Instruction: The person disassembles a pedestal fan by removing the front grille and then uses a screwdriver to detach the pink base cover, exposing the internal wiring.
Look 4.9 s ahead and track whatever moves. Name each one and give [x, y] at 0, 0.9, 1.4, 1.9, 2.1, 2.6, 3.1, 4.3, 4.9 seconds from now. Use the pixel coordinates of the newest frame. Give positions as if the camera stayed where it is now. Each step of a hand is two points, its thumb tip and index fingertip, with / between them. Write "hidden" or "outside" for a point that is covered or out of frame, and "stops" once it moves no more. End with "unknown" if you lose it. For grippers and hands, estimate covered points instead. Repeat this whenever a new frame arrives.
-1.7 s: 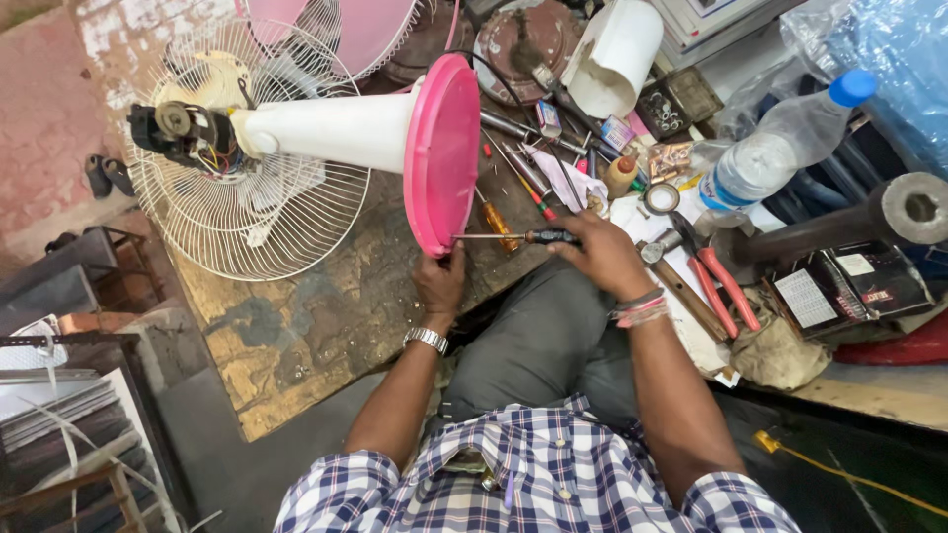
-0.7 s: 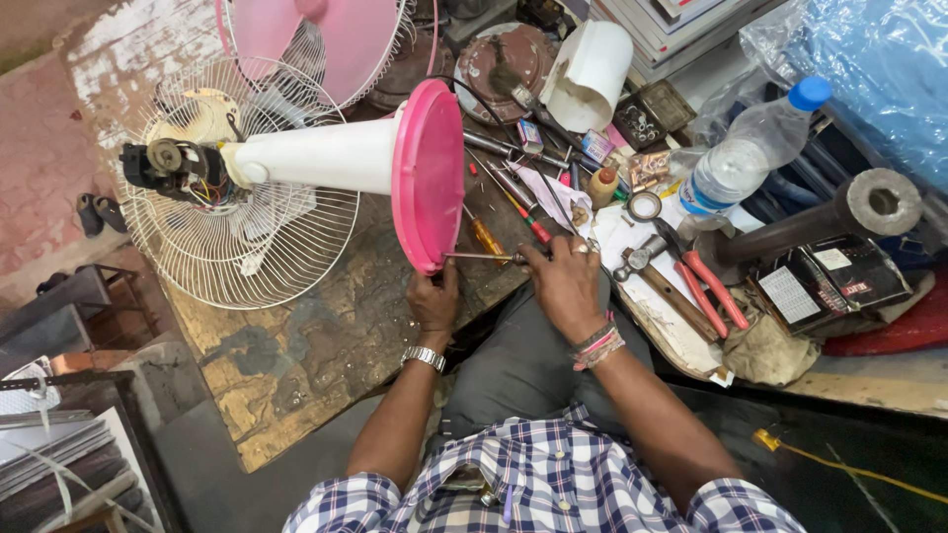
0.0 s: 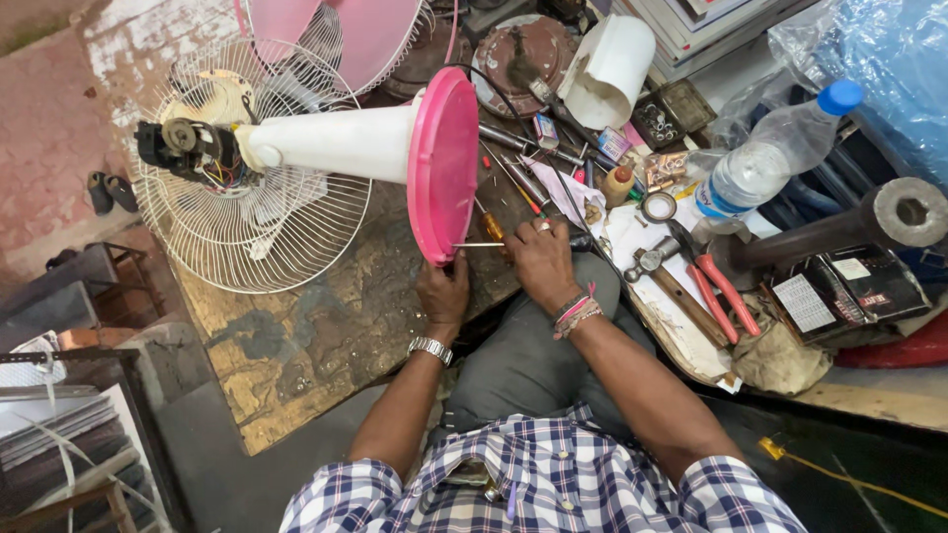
pink fan base cover: [443, 166] [455, 167] [459, 163] [460, 160] [468, 156] [492, 150] [494, 149] [550, 161] [296, 164]
black-handled screwdriver: [518, 244] [530, 242] [536, 236] [558, 224] stops
left hand: [461, 252]/[448, 253] [476, 254]/[458, 258] [482, 259]/[455, 240] [479, 258]/[448, 238] [486, 255]/[460, 237] [513, 252]/[492, 231] [514, 252]/[498, 231] [523, 263]/[475, 227] [346, 265]/[328, 251]
right hand: [506, 252]/[509, 247] [503, 242]/[500, 236] [509, 245]/[505, 238] [534, 221]/[526, 208] [530, 227]/[523, 211] [503, 233]/[523, 198] [515, 219]/[526, 197] [577, 212]/[583, 191] [544, 232]/[550, 203]

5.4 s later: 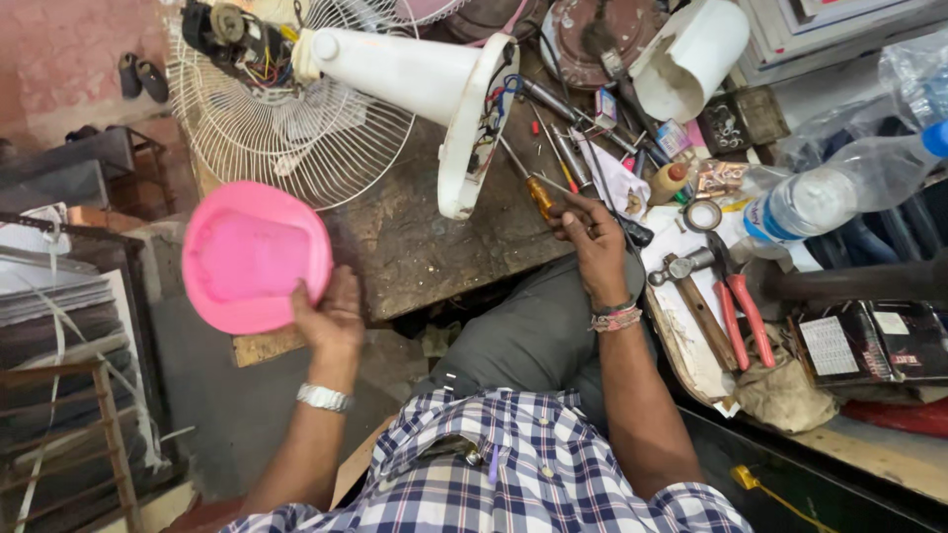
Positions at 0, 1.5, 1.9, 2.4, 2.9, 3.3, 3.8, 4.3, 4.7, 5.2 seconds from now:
pink fan base cover: [256, 258] [319, 275] stops
left hand: [299, 285]/[319, 271] [484, 204]/[457, 169] [498, 185]/[477, 162] [486, 215]/[468, 196] [501, 220]/[487, 196] stops
right hand: [567, 217]/[566, 195] [552, 208]/[553, 197] [551, 207]/[553, 196] [550, 206]/[551, 196] [547, 206]/[550, 194] [531, 137]/[533, 130] [524, 138]/[528, 131] [513, 143]/[525, 115] [518, 118]/[520, 99] [511, 104]/[519, 96]

